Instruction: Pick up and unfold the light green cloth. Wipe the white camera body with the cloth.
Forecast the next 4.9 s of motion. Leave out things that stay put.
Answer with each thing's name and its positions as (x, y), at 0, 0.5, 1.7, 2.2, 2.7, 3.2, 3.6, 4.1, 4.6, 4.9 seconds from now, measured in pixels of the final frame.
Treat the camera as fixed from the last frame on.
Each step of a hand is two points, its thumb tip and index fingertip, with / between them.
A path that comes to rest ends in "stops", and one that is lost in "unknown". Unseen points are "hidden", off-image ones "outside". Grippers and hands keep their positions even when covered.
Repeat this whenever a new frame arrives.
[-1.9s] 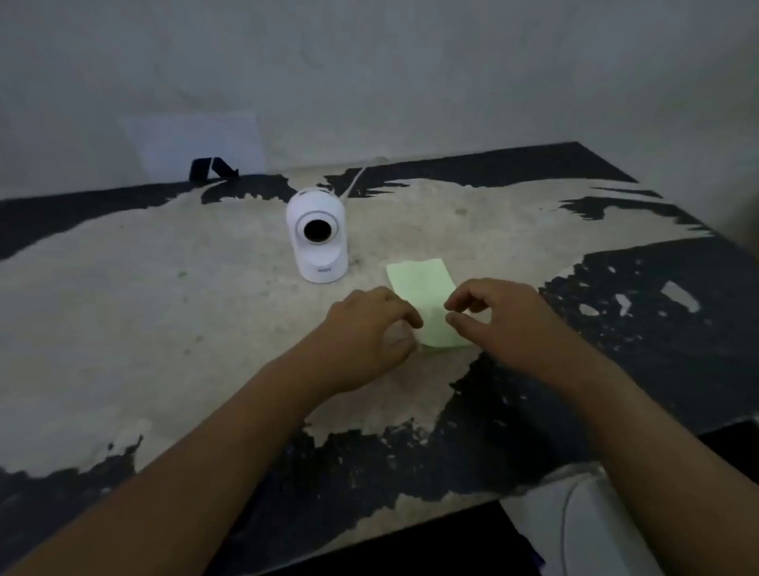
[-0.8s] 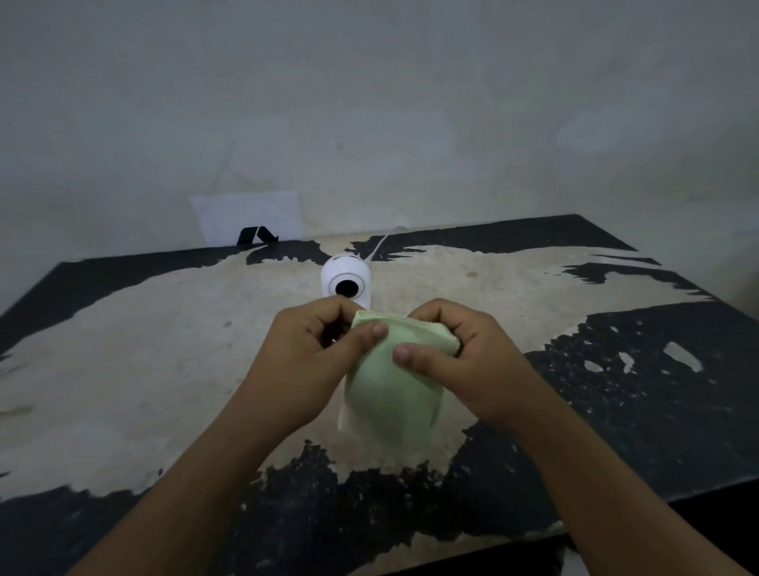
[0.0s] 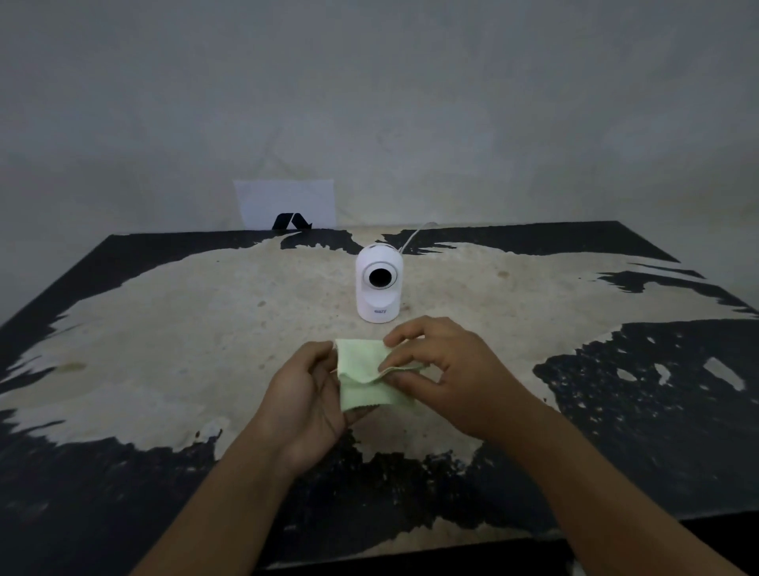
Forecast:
light green cloth: (372, 373) (404, 381) hidden hidden hidden (401, 307) (404, 306) (317, 279) (361, 254) (354, 280)
left hand: (339, 343)/(382, 352) (389, 348)/(417, 344) (390, 311)/(359, 273) (389, 312)/(359, 273) (388, 315)/(359, 277) (388, 318)/(359, 279) (355, 293)/(333, 262) (311, 261)/(311, 273) (358, 263)/(367, 241) (365, 281)/(364, 270)
right hand: (388, 377)/(378, 370) (403, 372)/(398, 334) (398, 243)/(392, 246) (397, 230)/(391, 243) (392, 237)/(397, 245) (399, 295)/(392, 304) (412, 291)/(397, 297) (405, 253)/(404, 247) (392, 258)/(393, 251) (392, 259)/(394, 252)

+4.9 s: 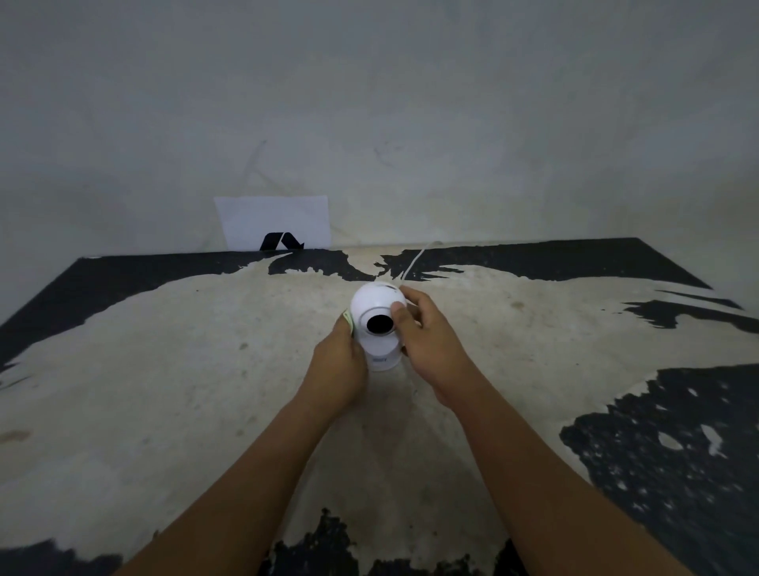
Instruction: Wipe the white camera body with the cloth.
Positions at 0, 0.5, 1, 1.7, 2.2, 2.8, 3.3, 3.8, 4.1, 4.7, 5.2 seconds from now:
light green cloth: (349, 322) (350, 333) (349, 311) (379, 321) (426, 255) (383, 282) (356, 296) (355, 303) (381, 276) (408, 356) (372, 343)
left hand: (362, 326)/(360, 310) (362, 332)/(362, 328) (359, 316)/(362, 300) (366, 304)/(382, 295) (392, 349)/(357, 283) (393, 349)/(356, 310) (385, 346)/(360, 321) (374, 336)/(355, 318) (391, 354)/(356, 312) (358, 344)/(338, 311) (352, 344)/(356, 344)
right hand: (393, 302)/(395, 289) (393, 302)/(396, 289) (394, 304)/(396, 290) (385, 307)/(387, 281) (430, 260)/(433, 265) (356, 282)/(376, 278) (328, 281)/(352, 297) (317, 318)/(346, 286) (360, 267)/(370, 291) (411, 350)/(396, 358) (410, 292)/(401, 298)

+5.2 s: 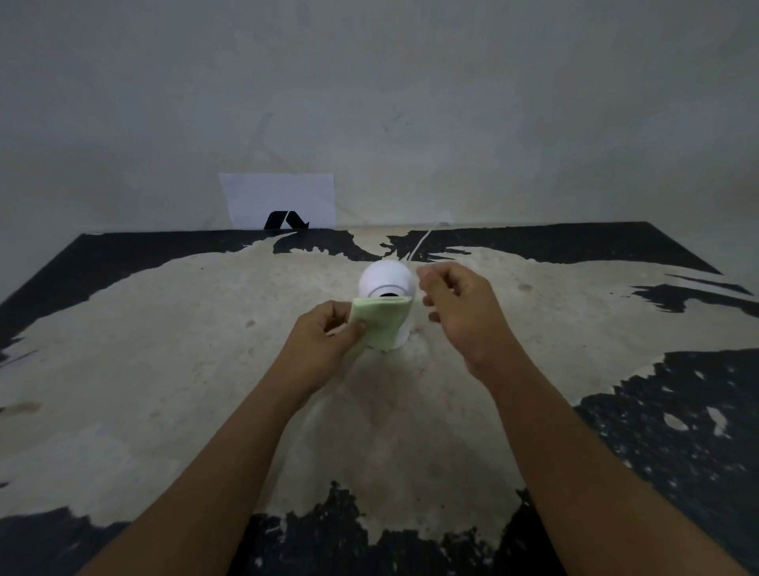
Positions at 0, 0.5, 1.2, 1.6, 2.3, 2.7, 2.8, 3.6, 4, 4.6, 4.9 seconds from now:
light green cloth: (381, 322) (390, 337) (387, 342) (409, 344) (386, 341) (408, 344) (399, 347) (398, 355) (379, 353) (394, 358) (366, 362)
left hand: (361, 322)/(364, 323) (384, 312)/(359, 301) (376, 317)/(360, 291) (410, 322)/(363, 291) (386, 317)/(362, 289) (405, 323)/(362, 290) (393, 326)/(360, 296) (359, 282)/(369, 283) (368, 268)/(379, 255) stops
right hand: (421, 270)/(411, 276) (392, 257)/(383, 258) (392, 260)/(384, 258) (392, 259)/(384, 257) (392, 260)/(384, 258) (392, 260)/(384, 258) (392, 260)/(385, 258) (414, 337)/(434, 348) (385, 334)/(413, 299) (398, 332)/(417, 282) (366, 342)/(408, 291)

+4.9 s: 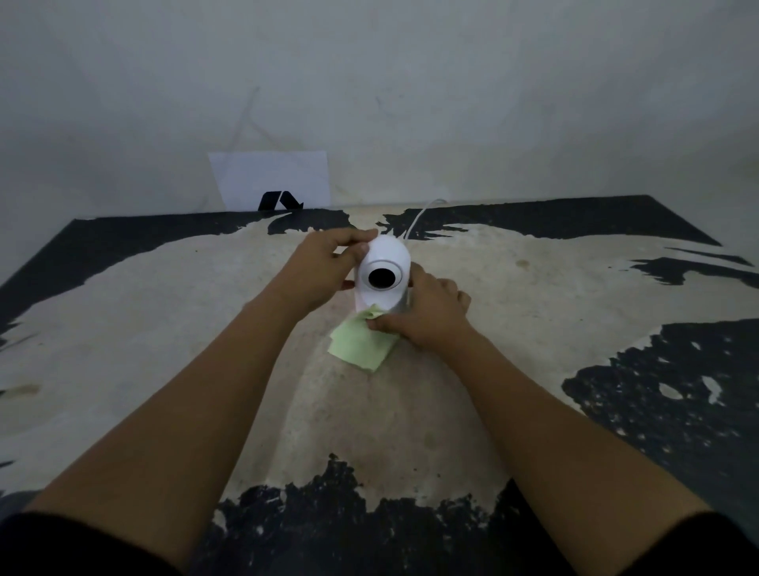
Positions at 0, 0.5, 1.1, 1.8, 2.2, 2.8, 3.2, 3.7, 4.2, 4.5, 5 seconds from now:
light green cloth: (363, 340) (385, 338) (344, 317) (415, 308) (399, 292) (361, 215) (361, 236) (369, 272) (390, 281) (371, 294) (388, 272)
left hand: (363, 245)/(374, 234) (364, 245)/(376, 234) (363, 244)/(375, 233) (368, 244)/(375, 229) (385, 282)/(384, 263) (351, 216)/(352, 226) (344, 236)/(361, 233) (372, 262)/(364, 246) (400, 280)/(370, 236) (376, 283)/(368, 233) (399, 271)/(371, 238)
right hand: (362, 319)/(404, 268) (389, 315)/(408, 270) (354, 307)/(414, 263) (417, 287)/(431, 299) (397, 257)/(398, 272) (391, 243)/(392, 233) (391, 242)/(389, 237) (400, 244)/(392, 236) stops

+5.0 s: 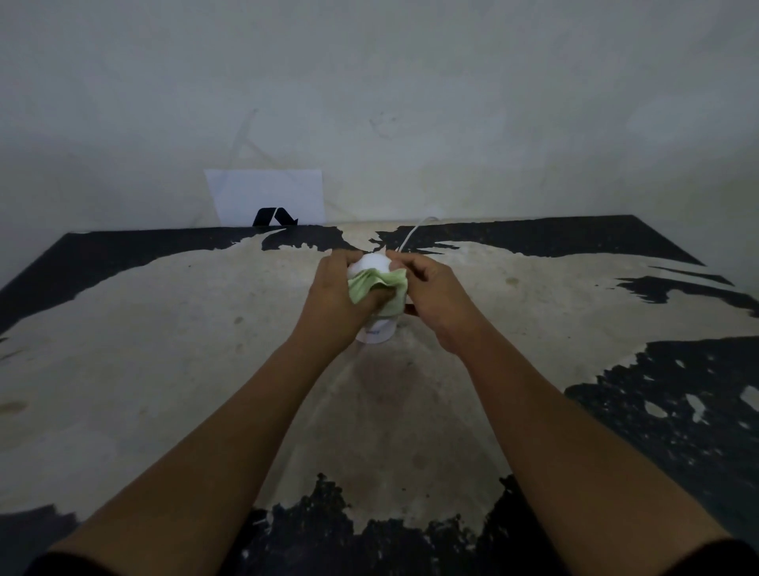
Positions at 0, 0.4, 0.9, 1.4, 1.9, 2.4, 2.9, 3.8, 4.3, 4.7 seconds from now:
light green cloth: (379, 290) (362, 294) (384, 308) (352, 280) (376, 223) (360, 246) (399, 276) (378, 251) (358, 288) (343, 316)
left hand: (390, 290)/(363, 257) (369, 288)/(360, 261) (391, 303)/(359, 261) (357, 272)/(350, 266) (347, 225)/(346, 231) (363, 257)/(342, 246) (361, 260)/(347, 248) (381, 222)/(379, 249) (359, 230)/(389, 266) (338, 280)/(359, 299)
right hand: (395, 264)/(384, 256) (393, 265)/(384, 256) (394, 263)/(386, 253) (394, 262)/(383, 255) (400, 213)/(404, 221) (370, 231)/(362, 249) (412, 249)/(378, 260) (372, 261)/(401, 243) (379, 263)/(402, 256) (375, 264)/(379, 270)

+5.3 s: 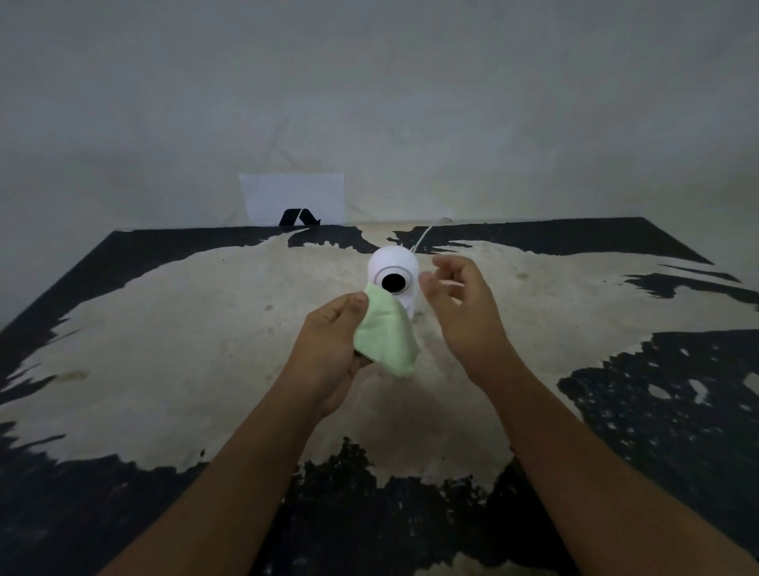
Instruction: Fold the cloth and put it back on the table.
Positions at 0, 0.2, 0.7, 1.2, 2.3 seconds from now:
light green cloth: (385, 333) (413, 347) (474, 335) (496, 335) (493, 365)
left hand: (360, 300)/(382, 301) (397, 310)/(419, 317) (464, 330)/(474, 336) (483, 333)/(493, 342) (367, 364)/(362, 347)
right hand: (428, 273)/(429, 265) (419, 349)/(412, 348) (481, 348)/(473, 326) (502, 343)/(499, 332) (475, 306)/(461, 310)

